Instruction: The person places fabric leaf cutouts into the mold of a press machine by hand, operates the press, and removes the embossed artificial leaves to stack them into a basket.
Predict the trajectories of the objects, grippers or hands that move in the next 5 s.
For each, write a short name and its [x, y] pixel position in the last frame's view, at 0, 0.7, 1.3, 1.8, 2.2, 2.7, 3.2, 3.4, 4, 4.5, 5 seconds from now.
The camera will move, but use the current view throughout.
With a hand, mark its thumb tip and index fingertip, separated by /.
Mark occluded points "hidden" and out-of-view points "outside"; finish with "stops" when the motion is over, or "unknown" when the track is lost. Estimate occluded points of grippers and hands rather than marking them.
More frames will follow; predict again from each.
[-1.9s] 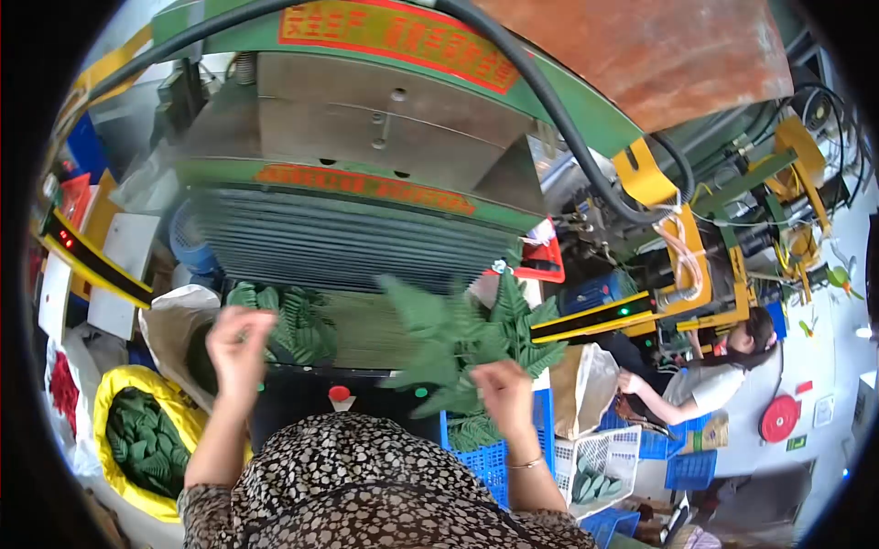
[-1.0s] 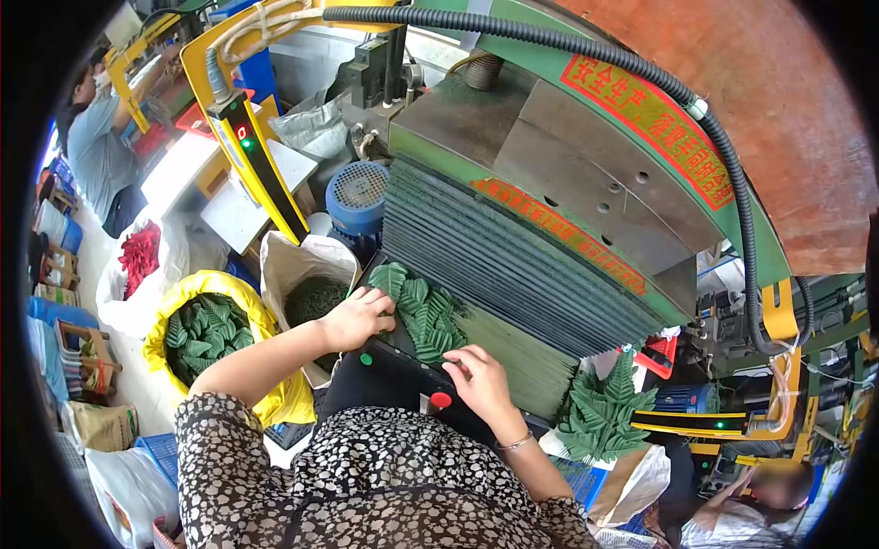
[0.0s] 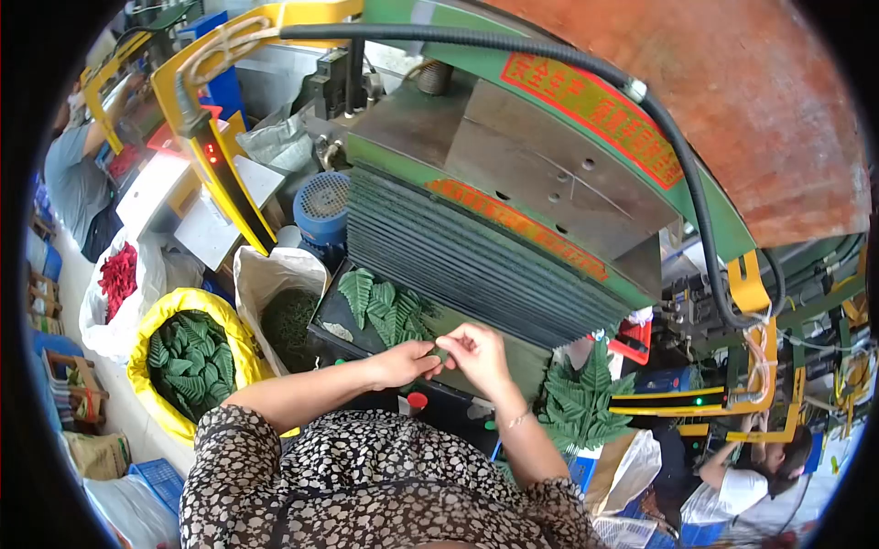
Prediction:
bunch of green fabric leaves: [437, 357] [438, 353] [428, 276] [488, 293] [481, 272] [515, 213] [483, 172] [480, 189] [467, 251] [476, 270] [465, 264]
green fabric leaf: hidden hidden hidden hidden hidden [513, 244] [498, 189] [498, 184] stops
green fabric leaf: hidden hidden hidden [519, 307] [543, 291] [573, 291] [561, 247] [548, 214] hidden hidden hidden
left hand: [444, 362]/[447, 367] [446, 326]/[459, 340] [448, 281]/[450, 287] [523, 293]/[517, 297] [511, 262]/[511, 269] [527, 208]/[523, 195] [491, 162]/[483, 147] [491, 154]/[477, 137] [494, 221]/[500, 237] [504, 258]/[506, 263] [490, 251]/[497, 253]
right hand: [431, 348]/[436, 348] [462, 326]/[464, 322] [528, 322]/[525, 317] [529, 281]/[524, 270] [584, 288]/[578, 277] [596, 264]/[593, 258] [565, 222]/[563, 217] [582, 175]/[577, 166] [538, 196]/[536, 193] [505, 244]/[504, 245] [570, 168]/[579, 156]

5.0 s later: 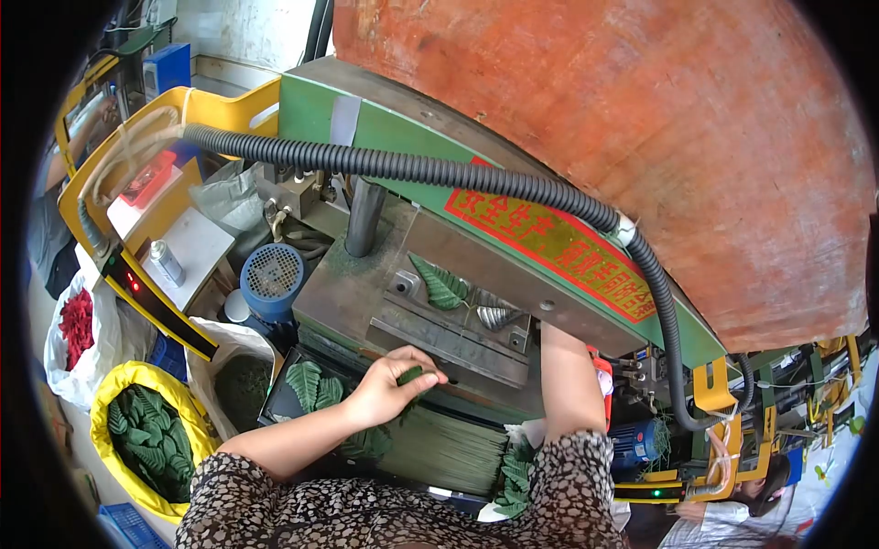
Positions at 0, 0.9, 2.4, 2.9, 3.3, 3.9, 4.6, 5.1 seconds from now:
green artificial fern sprig: hidden hidden hidden hidden hidden hidden [462, 361] [382, 463]
bunch of green fabric leaves: [409, 384] [417, 389] [424, 406] [389, 382] [411, 350] [434, 280] hidden hidden
green fabric leaf: hidden hidden [437, 417] [491, 320] stops
left hand: [435, 374]/[443, 373] [443, 373]/[447, 355] [438, 379]/[450, 389] [387, 339]/[402, 344] [444, 323]/[452, 328] [452, 299]/[435, 285] [353, 418]/[350, 428] [293, 458]/[279, 453]
right hand: [527, 263]/[538, 247] [496, 297]/[501, 278] [451, 388]/[455, 381] [519, 321]/[523, 318] [507, 304]/[515, 293] [516, 309]/[520, 296] [498, 407]/[496, 405] [442, 511]/[457, 515]

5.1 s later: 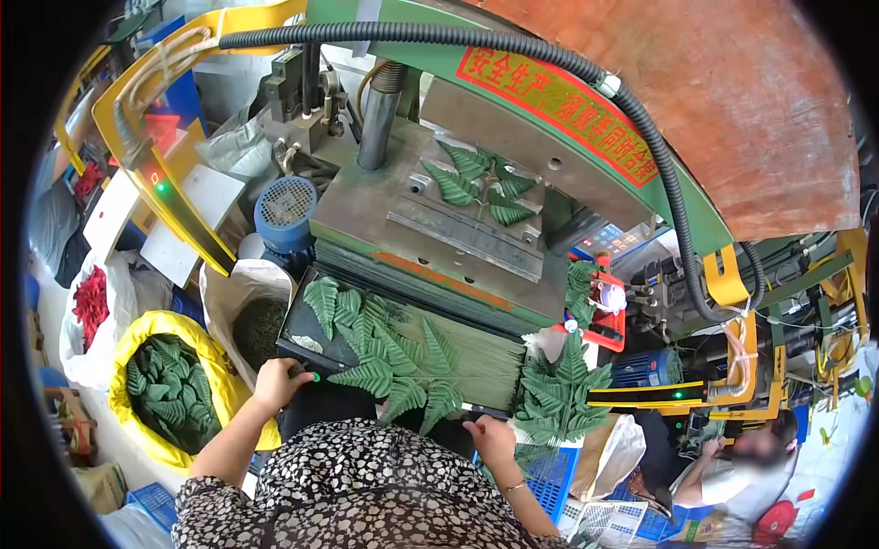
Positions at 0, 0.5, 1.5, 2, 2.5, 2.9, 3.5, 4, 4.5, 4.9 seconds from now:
green artificial fern sprig: [405, 373] [405, 373] [405, 373] [405, 373] [405, 373] [405, 373] [405, 373] [414, 365] [578, 394] [586, 415]
thin green wire stem: hidden hidden hidden hidden [688, 310] [544, 196] hidden hidden hidden hidden
left hand: [312, 379]/[298, 376] [313, 379]/[298, 373] [292, 349]/[293, 359] [264, 329]/[263, 337] [272, 311]/[274, 321] [279, 307]/[283, 313] [277, 308]/[280, 315] [409, 388]/[405, 378] [277, 322]/[271, 320] [325, 329]/[325, 332]
right hand: [463, 427]/[478, 431] [463, 424]/[478, 431] [408, 324]/[416, 323] [546, 309]/[552, 309] [704, 351]/[697, 346] [537, 233]/[553, 246] [494, 325]/[496, 315] [443, 381]/[443, 379] [567, 422]/[570, 422] [536, 403]/[541, 403]

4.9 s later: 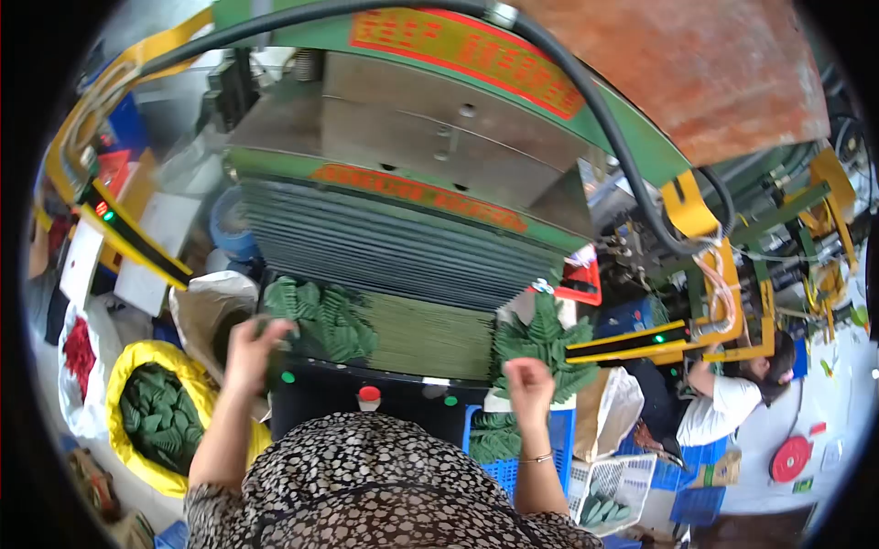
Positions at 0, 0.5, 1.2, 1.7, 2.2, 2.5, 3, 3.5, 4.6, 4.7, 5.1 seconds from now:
bunch of green fabric leaves: hidden [343, 337] [369, 343] [351, 319] [390, 310] [402, 268] [323, 143] [302, 140] [375, 240] [379, 242] [349, 255]
green fabric leaf: hidden hidden hidden hidden [445, 314] [469, 288] [466, 267] [447, 170] hidden hidden hidden
left hand: [282, 324]/[285, 327] [348, 310]/[356, 320] [397, 324]/[389, 329] [375, 311]/[368, 309] [404, 318]/[405, 302] [405, 273]/[417, 253] [384, 134]/[374, 126] [372, 138]/[361, 129] [394, 240]/[405, 248] [396, 241]/[410, 247] [347, 219]/[365, 227]
right hand: [512, 368]/[517, 367] [440, 327]/[437, 323] [401, 323]/[394, 311] [453, 350]/[450, 345] [459, 289]/[457, 284] [476, 256]/[474, 249] [467, 230]/[470, 229] [445, 147]/[449, 139] [382, 235]/[386, 226] [390, 233]/[395, 228] [477, 149]/[480, 140]

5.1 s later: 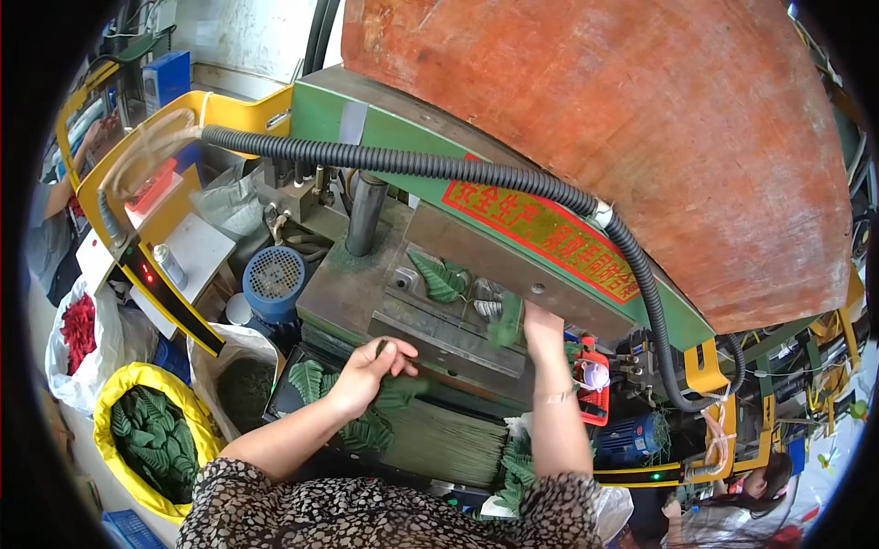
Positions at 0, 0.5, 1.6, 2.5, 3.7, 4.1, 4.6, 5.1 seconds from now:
bunch of green fabric leaves: [391, 377] [402, 379] [392, 394] [422, 412] [423, 275] hidden hidden hidden
green fabric leaf: hidden hidden hidden [426, 426] [493, 308] [491, 310] [491, 310] hidden
left hand: [395, 344]/[411, 353] [422, 376]/[424, 385] [409, 363]/[420, 364] [437, 370]/[451, 384] [432, 290]/[420, 281] [417, 333]/[405, 331] [290, 457]/[279, 453] [297, 451]/[286, 447]
right hand: [525, 291]/[529, 280] [504, 262]/[512, 247] [521, 285]/[528, 278] [446, 383]/[446, 380] [516, 288]/[517, 276] [535, 248]/[531, 238] [446, 488]/[453, 484] [449, 502]/[463, 507]

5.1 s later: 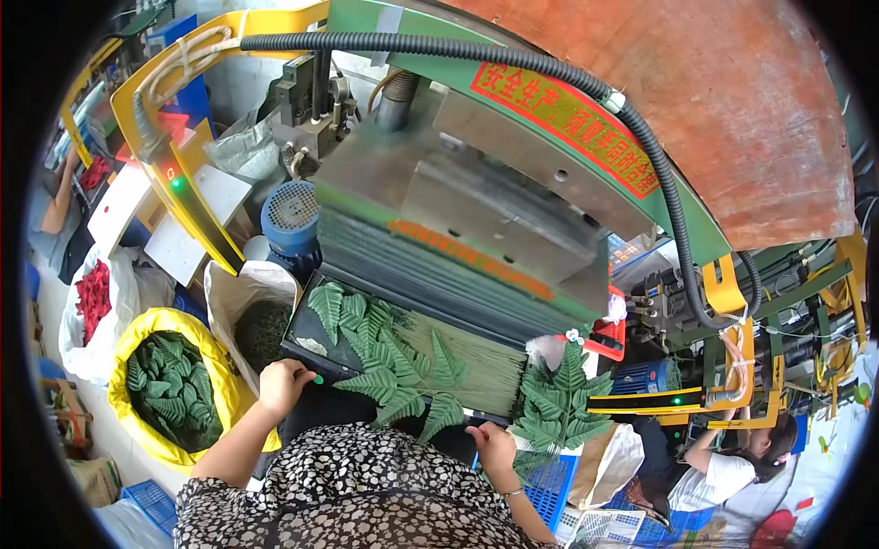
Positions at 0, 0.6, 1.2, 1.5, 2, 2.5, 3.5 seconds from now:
thin green wire stem: hidden hidden hidden [421, 339] [677, 311] hidden hidden
left hand: [316, 376]/[305, 373] [298, 369]/[298, 378] [293, 355]/[297, 365] [285, 356]/[288, 366] [268, 326]/[270, 338] [284, 315]/[282, 316] [267, 329]/[271, 332]
right hand: [467, 429]/[481, 436] [436, 366]/[439, 367] [416, 331]/[418, 327] [410, 334]/[413, 330] [672, 325]/[675, 326] [617, 397]/[632, 407] [634, 505]/[584, 509]

